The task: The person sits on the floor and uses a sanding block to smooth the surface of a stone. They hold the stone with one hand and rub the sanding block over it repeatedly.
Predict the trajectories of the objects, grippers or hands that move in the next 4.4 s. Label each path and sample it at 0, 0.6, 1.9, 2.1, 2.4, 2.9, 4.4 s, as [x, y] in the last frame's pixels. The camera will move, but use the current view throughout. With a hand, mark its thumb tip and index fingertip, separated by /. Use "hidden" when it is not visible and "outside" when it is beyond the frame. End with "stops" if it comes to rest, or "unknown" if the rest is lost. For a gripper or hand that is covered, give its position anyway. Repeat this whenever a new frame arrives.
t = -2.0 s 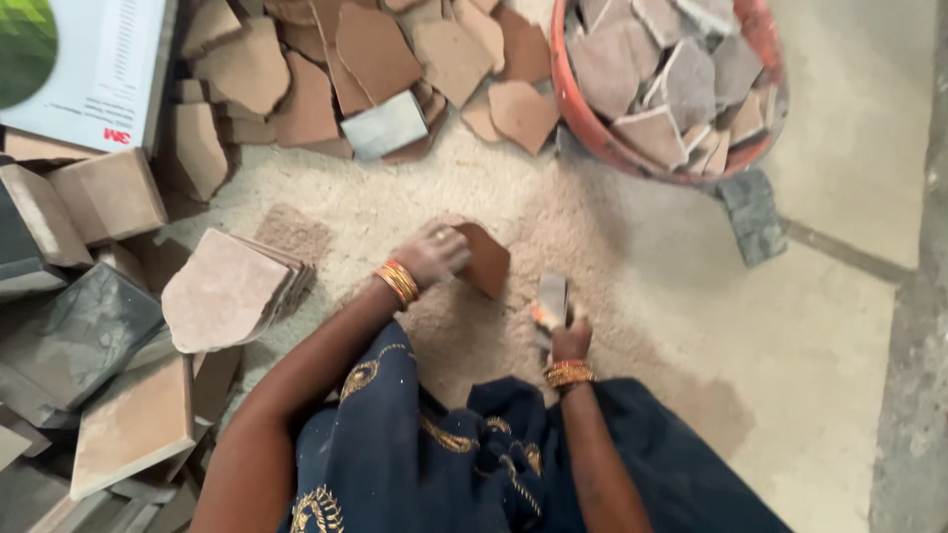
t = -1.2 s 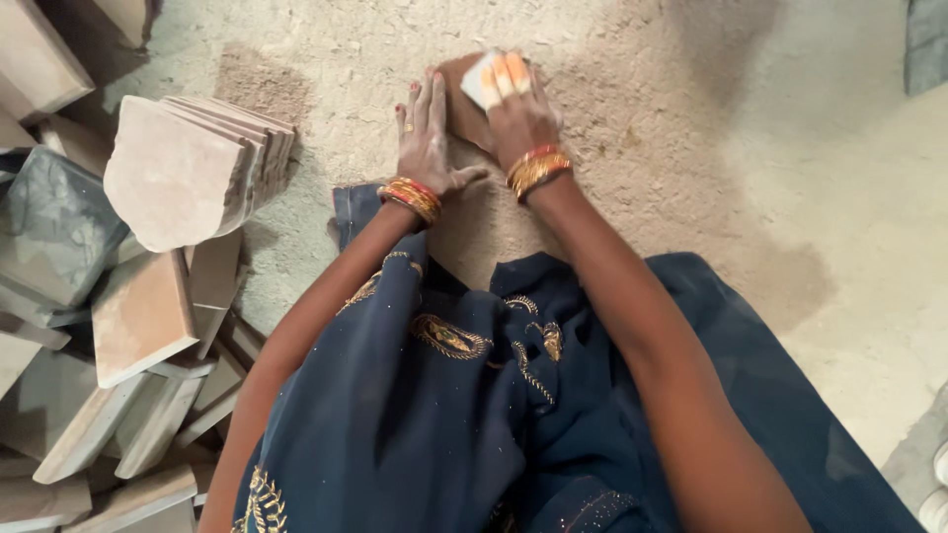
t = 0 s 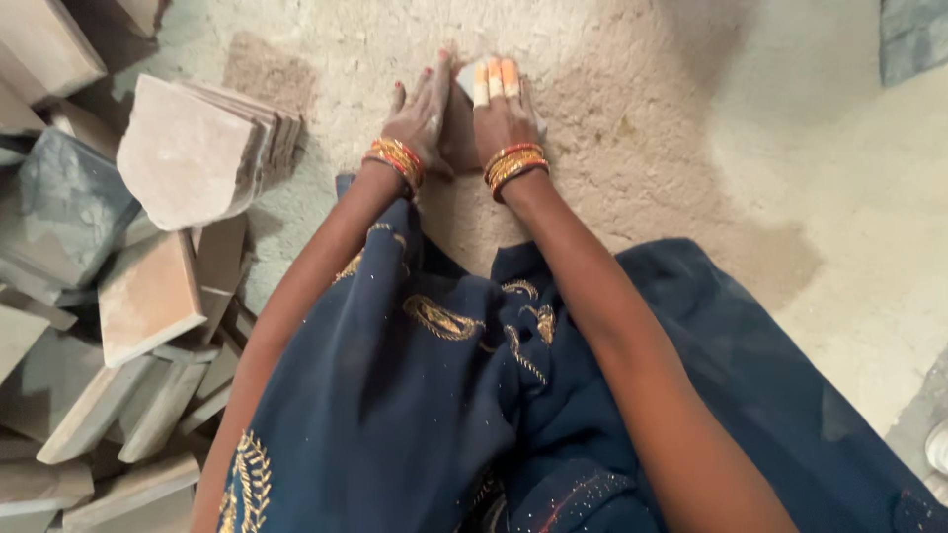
brown shield-shaped stone tile: [474, 121] [470, 116] [474, 144] [480, 152] [474, 144] [475, 146] [482, 145]
grey-white sanding block: [493, 90] [487, 82] [491, 113] [486, 172] [486, 121] [473, 130] [502, 188]
left hand: [455, 183]/[443, 62] [455, 159]/[439, 59] [457, 189]/[433, 124] [454, 205]/[434, 133] [456, 199]/[434, 129] [457, 193]/[414, 104] [462, 199]/[416, 111]
right hand: [487, 105]/[487, 68] [470, 98]/[470, 51] [467, 161]/[476, 140] [481, 190]/[472, 152] [463, 130]/[458, 89] [449, 174]/[457, 119] [494, 211]/[483, 181]

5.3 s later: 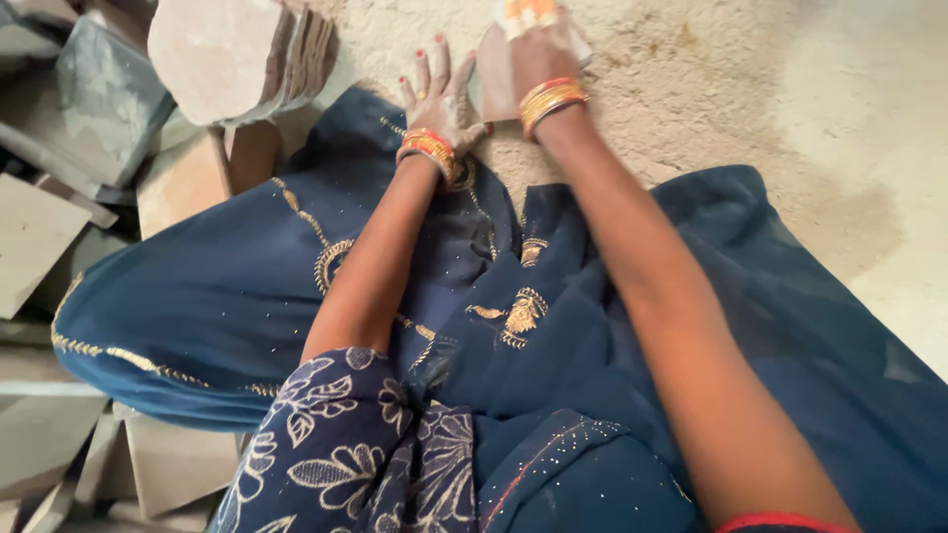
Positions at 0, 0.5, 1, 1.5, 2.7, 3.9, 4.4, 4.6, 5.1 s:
brown shield-shaped stone tile: [515, 65] [513, 19] outside outside [511, 5] [415, 54] [507, 98] [511, 107] [518, 112]
grey-white sanding block: [541, 30] [525, 77] [543, 27] [512, 36] [583, 64] [521, 83] [515, 132] [530, 85] [553, 118]
left hand: [487, 136]/[468, 50] [487, 137]/[446, 46] [497, 138]/[477, 45] [498, 140]/[475, 42] [477, 63]/outside [428, 97]/[423, 3] [488, 139]/[466, 73] [497, 144]/[472, 68] [507, 166]/[475, 63]
right hand: [520, 51]/[520, 51] [516, 93]/[502, 54] [530, 51]/[532, 49] [504, 47]/[499, 31] [578, 90]/[575, 76] [510, 92]/[531, 70] [510, 154]/[511, 118] [513, 108]/[512, 79] [550, 140]/[546, 101]

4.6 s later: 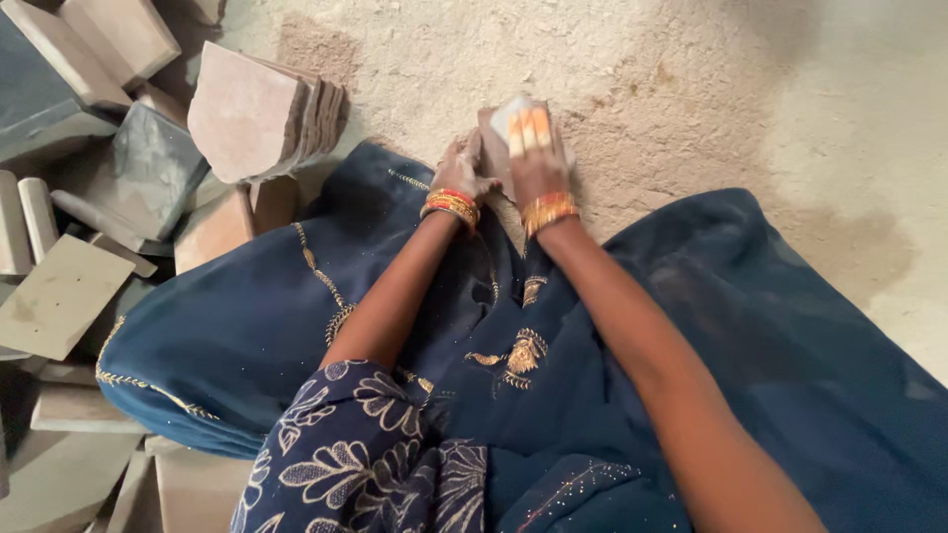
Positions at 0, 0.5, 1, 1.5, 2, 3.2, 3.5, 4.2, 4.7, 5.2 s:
grey-white sanding block: [527, 129] [552, 157] [550, 159] [535, 159] [521, 145] [532, 118] [553, 198] [558, 149] [556, 173] [547, 187]
left hand: [502, 184]/[474, 118] [512, 204]/[476, 114] [506, 200]/[475, 112] [504, 179]/[486, 124] [502, 177]/[439, 94] [487, 165]/[450, 85] [483, 163]/[452, 83] [487, 166]/[449, 92] [489, 166]/[454, 91] [489, 164]/[459, 92]
right hand: [513, 151]/[511, 125] [551, 177]/[544, 142] [545, 182]/[541, 154] [538, 181]/[523, 144] [498, 152]/[491, 110] [510, 134]/[506, 116] [540, 225]/[522, 194] [548, 171]/[536, 151] [545, 188]/[530, 152] [536, 205]/[521, 170]

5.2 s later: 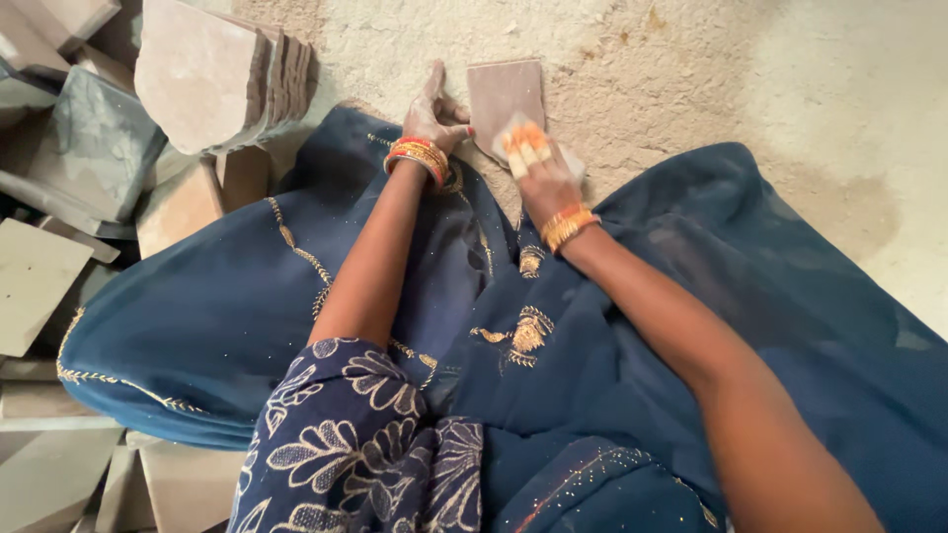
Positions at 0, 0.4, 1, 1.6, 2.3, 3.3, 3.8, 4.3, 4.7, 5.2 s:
brown shield-shaped stone tile: [507, 111] [507, 107] [510, 108] [511, 114] [516, 117] [509, 39] [509, 29] [505, 31] [505, 37] [506, 45]
grey-white sanding block: [535, 151] [520, 145] [542, 146] [511, 119] [555, 160] [539, 17] outside [532, 36] [541, 21] [530, 47]
left hand: [472, 129]/[437, 51] [473, 123]/[445, 55] [477, 120]/[459, 92] [478, 129]/[467, 90] [492, 137]/[465, 87] [509, 61]/[512, 61] [512, 44]/[517, 20] [510, 52]/[504, 47] [509, 54]/[502, 50] [506, 62]/[504, 49]
right hand: [523, 170]/[506, 134] [512, 156]/[495, 121] [534, 162]/[514, 128] [478, 128]/[477, 86] [543, 188]/[530, 147] [544, 42]/[535, 42] [551, 29]/[545, 34] [537, 66]/[529, 64] [538, 54]/[527, 41] [532, 74]/[527, 70]

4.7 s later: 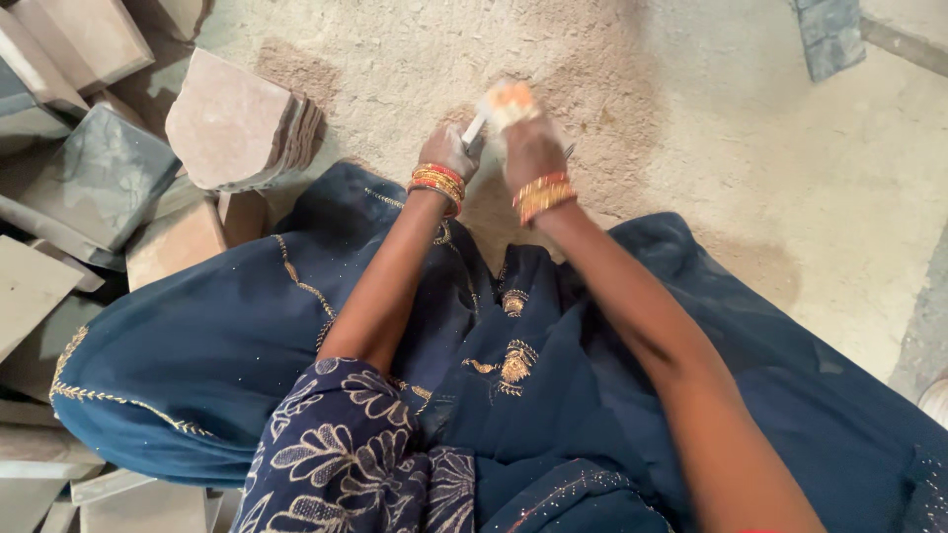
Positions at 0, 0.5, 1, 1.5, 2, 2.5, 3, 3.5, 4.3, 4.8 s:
brown shield-shaped stone tile: [480, 123] [481, 129] [482, 129] [476, 135] [442, 147] [431, 173] [449, 165] [442, 160] [422, 167] [410, 168]
grey-white sanding block: [514, 111] [505, 130] [497, 157] [504, 135] [458, 137] [456, 149] [484, 127] [483, 140] [474, 138] [473, 150]
left hand: [484, 136]/[477, 133] [481, 142]/[479, 132] [481, 147]/[483, 130] [487, 142]/[481, 135] [441, 172]/[427, 164] [429, 190]/[420, 171] [453, 175]/[457, 144] [444, 170]/[445, 163] [417, 183]/[421, 174] [407, 178]/[412, 163]
right hand: [511, 136]/[502, 126] [507, 151]/[502, 148] [508, 175]/[501, 176] [505, 160]/[496, 151] [473, 164]/[465, 145] [463, 174]/[457, 172] [489, 162]/[484, 152] [486, 157]/[485, 140] [452, 117]/[481, 122] [455, 126]/[479, 129]

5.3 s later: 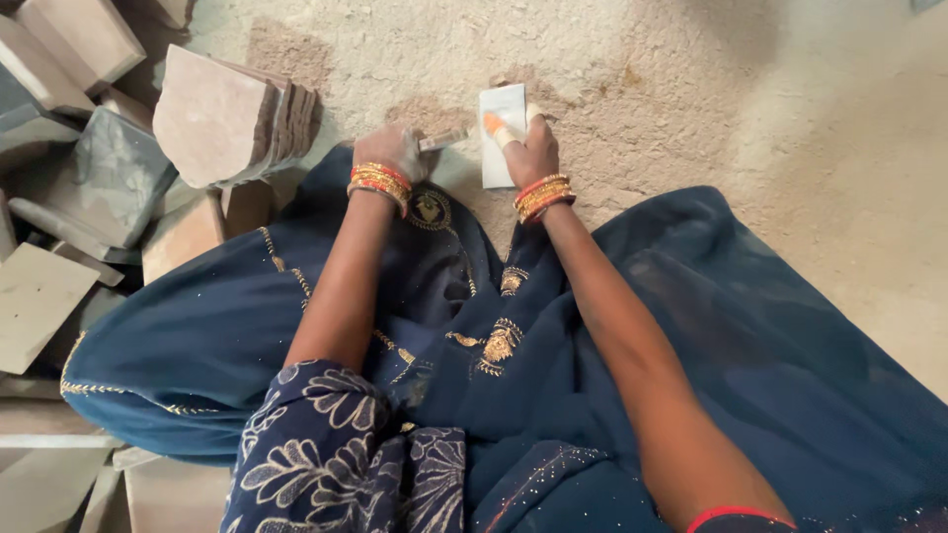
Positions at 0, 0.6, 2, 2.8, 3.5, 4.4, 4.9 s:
grey-white sanding block: [504, 136] [474, 107] [509, 161] [503, 159] [495, 132] [494, 159] [488, 156]
right hand: [488, 117]/[504, 112] [481, 112]/[495, 88] [492, 143]/[511, 135] [490, 137]/[494, 146] [478, 109]/[487, 115] [485, 138]/[490, 142] [467, 126]/[479, 116]

